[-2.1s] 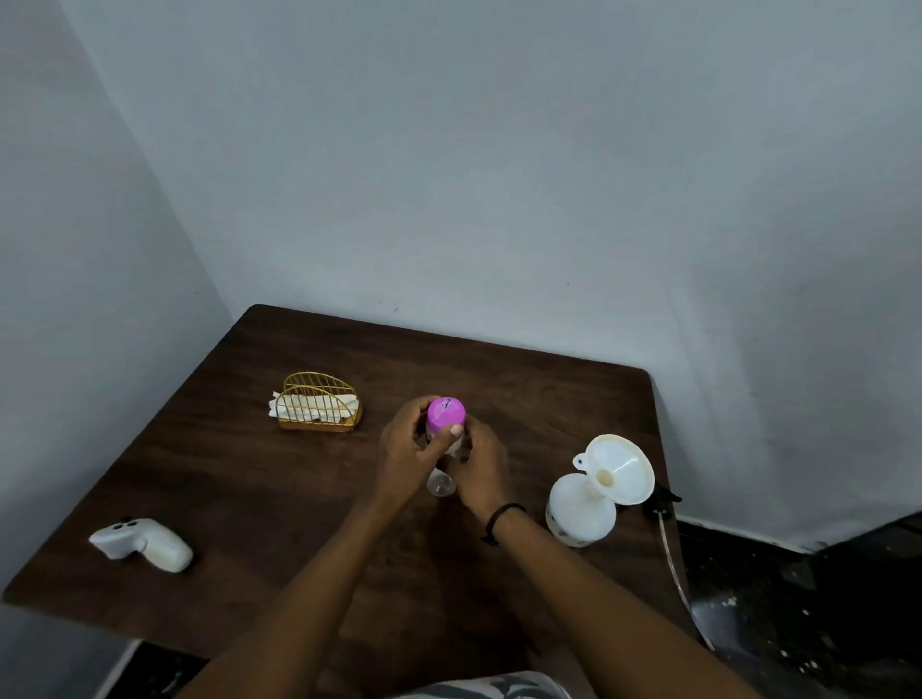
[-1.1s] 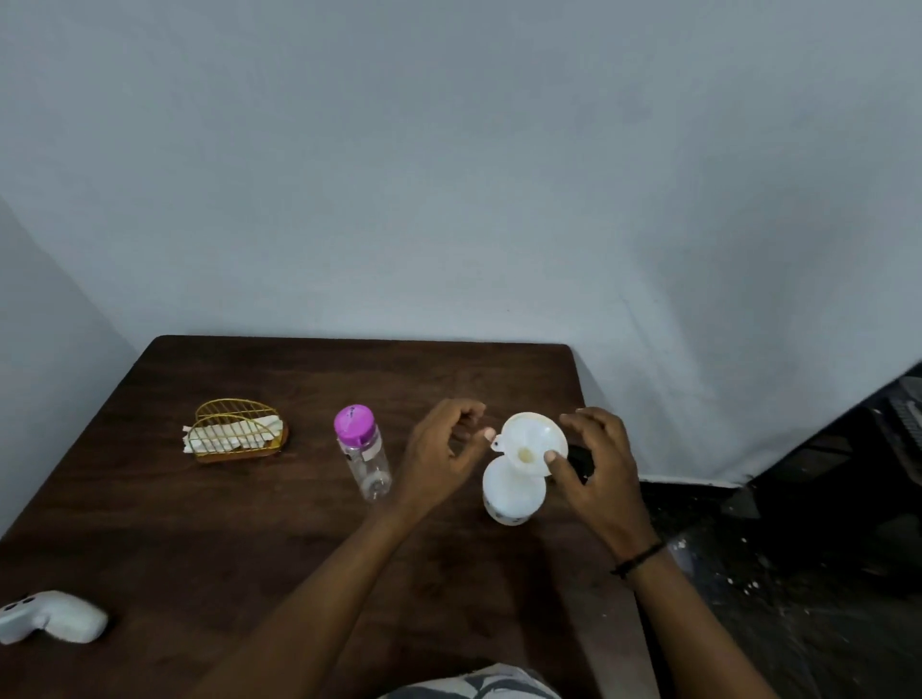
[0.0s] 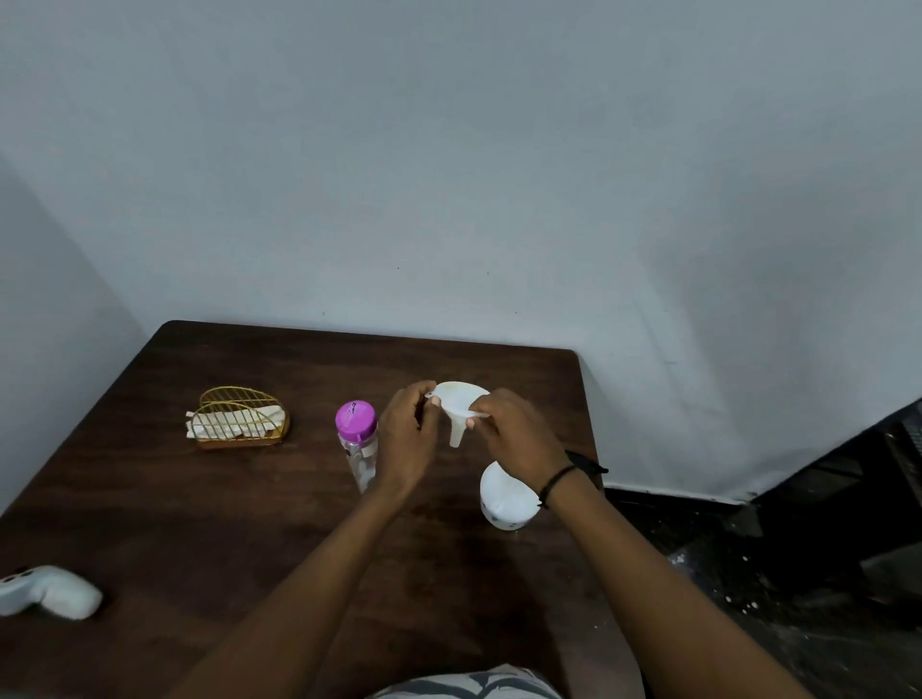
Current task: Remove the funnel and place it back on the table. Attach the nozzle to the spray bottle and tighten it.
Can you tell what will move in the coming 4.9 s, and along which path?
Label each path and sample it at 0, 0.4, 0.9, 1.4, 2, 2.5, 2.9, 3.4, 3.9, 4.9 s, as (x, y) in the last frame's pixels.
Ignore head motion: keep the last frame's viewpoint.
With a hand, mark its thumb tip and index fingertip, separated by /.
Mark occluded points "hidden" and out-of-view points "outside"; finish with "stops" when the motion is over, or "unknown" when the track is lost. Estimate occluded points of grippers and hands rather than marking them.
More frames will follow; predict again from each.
white plastic funnel: (458, 404) (439, 434) (430, 460) stops
black spray nozzle with tube: (586, 466) (586, 466) (586, 466) (586, 466) (586, 466) (580, 462) (570, 428) (572, 351) (586, 359) (519, 446)
left hand: (429, 398)/(431, 384) (425, 423)/(427, 413) (425, 454)/(428, 455) (430, 459)/(420, 450) (505, 436)/(502, 433) (550, 478)/(533, 441) (537, 482)/(519, 445) (532, 481)/(519, 459) (527, 484)/(518, 467) (523, 475)/(511, 461)
right hand: (473, 419)/(470, 419) (452, 439)/(452, 440) (443, 460)/(441, 458) (445, 441)/(443, 435) (567, 429)/(572, 437) (574, 476)/(594, 474) (559, 445)/(571, 450) (552, 375)/(567, 357) (569, 385)/(584, 363) (512, 465)/(518, 438)

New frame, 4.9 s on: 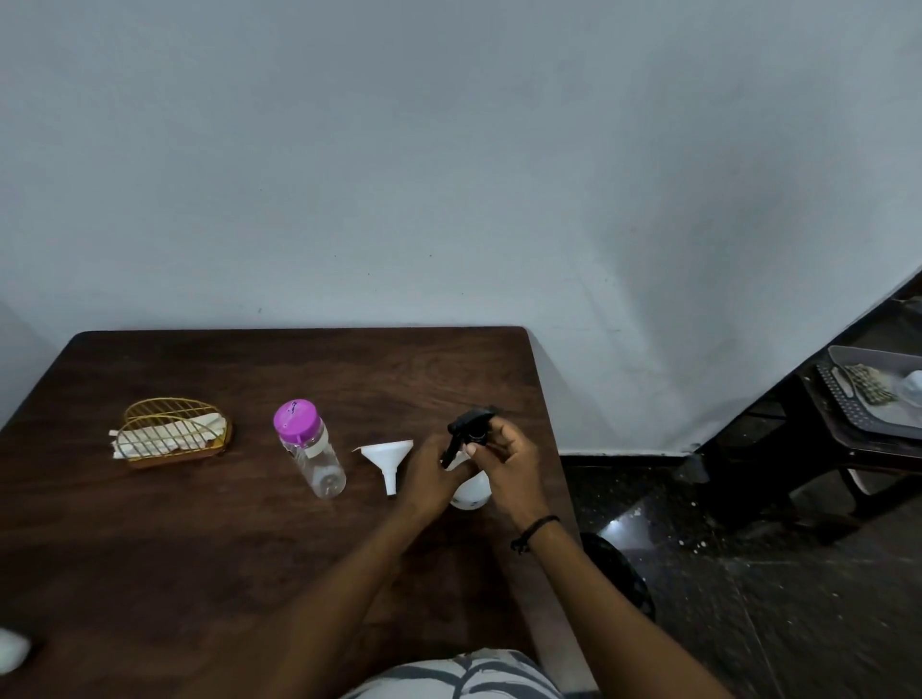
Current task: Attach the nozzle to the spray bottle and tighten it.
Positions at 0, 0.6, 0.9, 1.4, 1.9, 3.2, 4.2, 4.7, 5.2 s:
black spray nozzle with tube: (471, 428) (472, 436) (473, 437) (475, 445) (473, 444) (474, 439) (475, 439) (488, 435) (527, 451)
white spray bottle: (471, 487) (472, 491) (472, 493) (468, 496) (470, 497) (473, 496) (479, 496) (483, 501) (514, 547)
left hand: (480, 456)/(468, 443) (467, 464)/(465, 450) (474, 462)/(471, 449) (452, 472)/(465, 478) (458, 472)/(463, 476) (472, 468)/(477, 458) (477, 471)/(481, 458) (476, 473)/(487, 458) (514, 506)/(509, 479)
right hand: (468, 447)/(472, 420) (467, 455)/(469, 434) (463, 456)/(475, 437) (466, 458)/(470, 432) (465, 460)/(479, 447) (462, 454)/(470, 438) (470, 462)/(471, 442) (468, 458)/(487, 446) (485, 480)/(485, 454)

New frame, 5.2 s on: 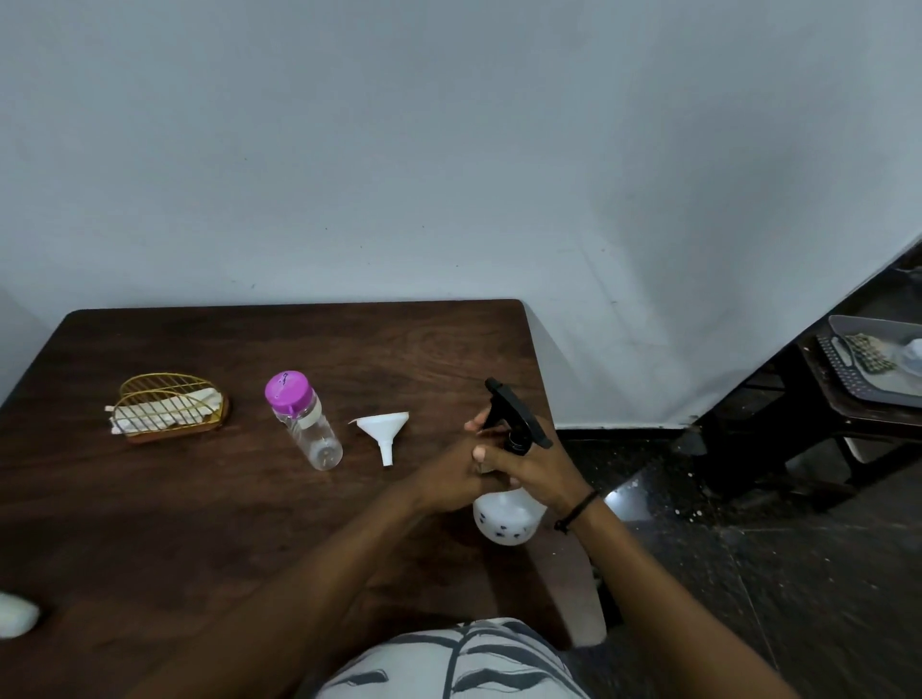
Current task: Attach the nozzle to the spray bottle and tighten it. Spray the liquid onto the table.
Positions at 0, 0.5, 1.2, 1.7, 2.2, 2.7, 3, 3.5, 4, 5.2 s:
black spray nozzle with tube: (516, 415) (514, 465) (504, 499) (507, 496) (504, 487) (502, 491) (505, 484) (551, 500) (525, 501) (518, 494)
white spray bottle: (509, 513) (547, 578) (566, 624) (568, 620) (568, 611) (569, 612) (566, 607) (533, 595) (569, 629) (584, 622)
left hand: (507, 473)/(503, 447) (413, 464)/(431, 461) (405, 474)/(421, 471) (414, 479)/(424, 481) (415, 482)/(420, 490) (418, 477)/(423, 488) (426, 480)/(429, 491) (429, 489)/(435, 497) (438, 489)/(439, 501) (436, 481)/(437, 491)
right hand: (477, 447)/(477, 422) (488, 479)/(489, 472) (481, 524)/(496, 511) (480, 524)/(492, 513) (484, 511)/(499, 497) (477, 519)/(497, 506) (485, 513)/(502, 501) (514, 502)/(522, 529) (492, 523)/(514, 522) (502, 519)/(513, 505)

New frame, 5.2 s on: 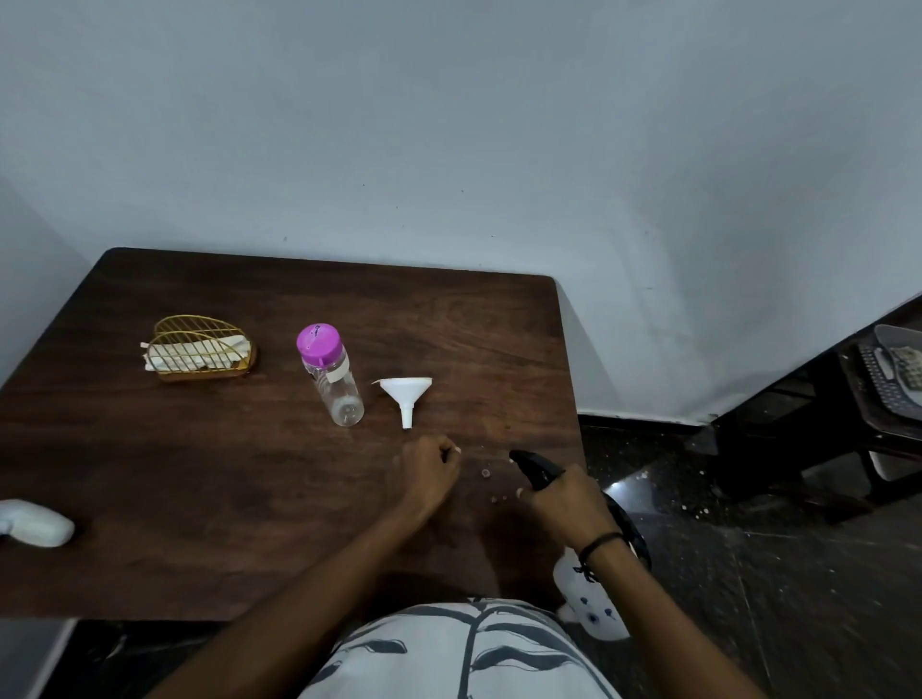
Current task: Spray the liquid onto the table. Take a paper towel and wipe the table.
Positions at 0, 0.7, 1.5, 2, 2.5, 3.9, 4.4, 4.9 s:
black spray nozzle with tube: (536, 468) (536, 468) (543, 484) (579, 412) (553, 351) stops
white spray bottle: (591, 598) (592, 593) (602, 612) (576, 510) (527, 404) (532, 395) stops
left hand: (454, 448)/(455, 458) (454, 446)/(458, 453) (460, 447)/(460, 457) (461, 442)/(464, 450) (470, 422)/(469, 430) (212, 274)/(190, 234) (161, 347)/(146, 312) (178, 366)/(156, 326)
right hand: (517, 491)/(529, 479) (512, 489)/(538, 484) (521, 508)/(539, 508) (552, 434)/(549, 423) (523, 352)/(526, 341) (228, 269)/(237, 246) (229, 326)/(220, 316) (237, 350)/(226, 332)

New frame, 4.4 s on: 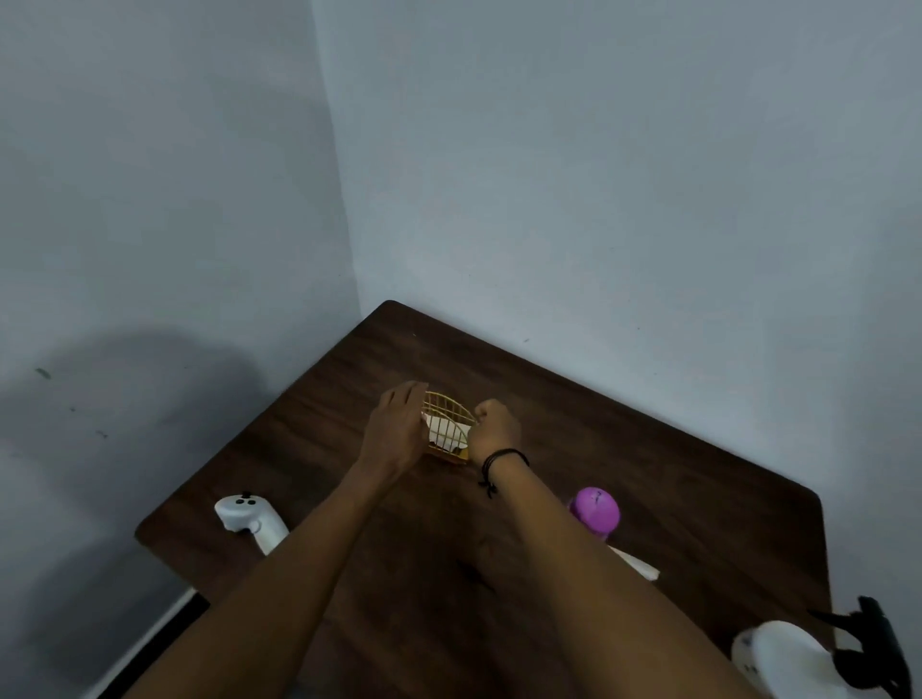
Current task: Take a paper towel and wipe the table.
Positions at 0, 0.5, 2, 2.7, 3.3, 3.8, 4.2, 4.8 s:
white paper towel: hidden (441, 430) (525, 373) (777, 676) outside outside (705, 693) outside
left hand: (422, 423)/(422, 387) (419, 438)/(417, 395) (495, 389)/(495, 367) (738, 626)/(773, 633) (652, 681)/(657, 672) outside (663, 696)/(668, 674) outside/(644, 695)
right hand: (484, 429)/(476, 413) (471, 445)/(464, 421) (551, 380)/(560, 358) (787, 691)/(800, 642) outside outside outside outside

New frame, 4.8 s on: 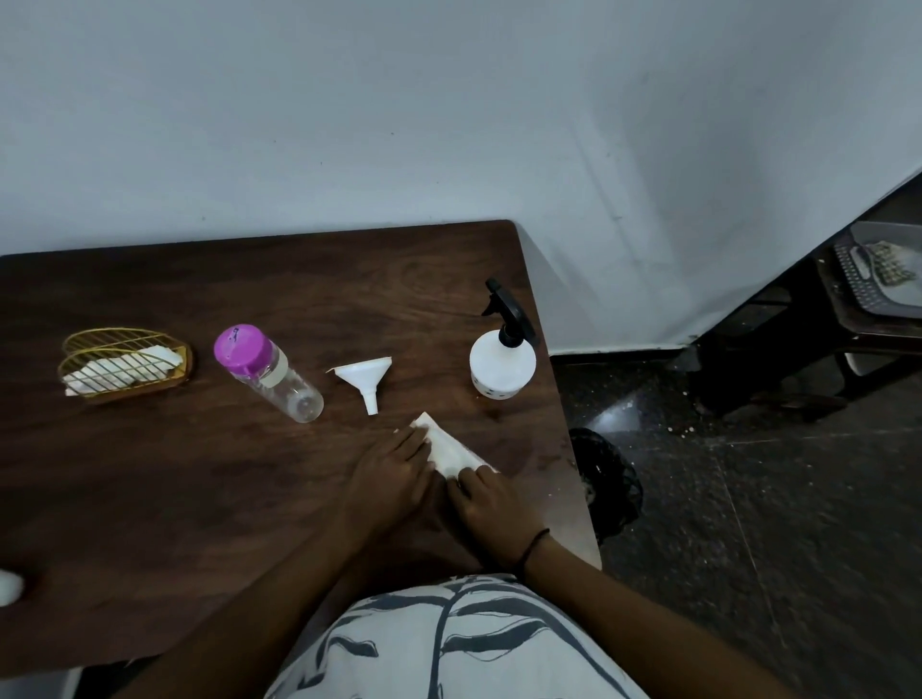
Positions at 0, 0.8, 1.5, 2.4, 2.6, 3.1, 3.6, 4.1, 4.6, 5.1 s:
white paper towel: (451, 451) (464, 454) (481, 413) (473, 402) (498, 461) (504, 424) (431, 465) (478, 490) (469, 500) (525, 476)
left hand: (425, 464)/(422, 450) (441, 480)/(438, 454) (406, 455)/(403, 430) (381, 468)/(386, 444) (387, 466)/(394, 443) (393, 467)/(401, 445) (411, 472)/(428, 444) (439, 482)/(456, 453) (440, 467)/(439, 469) (491, 435)/(495, 433)
right hand: (461, 495)/(461, 491) (462, 504)/(460, 487) (498, 444)/(494, 427) (495, 442)/(489, 421) (507, 527)/(501, 482) (518, 459)/(512, 441) (447, 492)/(442, 475) (478, 531)/(477, 509) (469, 471)/(456, 464) (553, 499)/(553, 489)

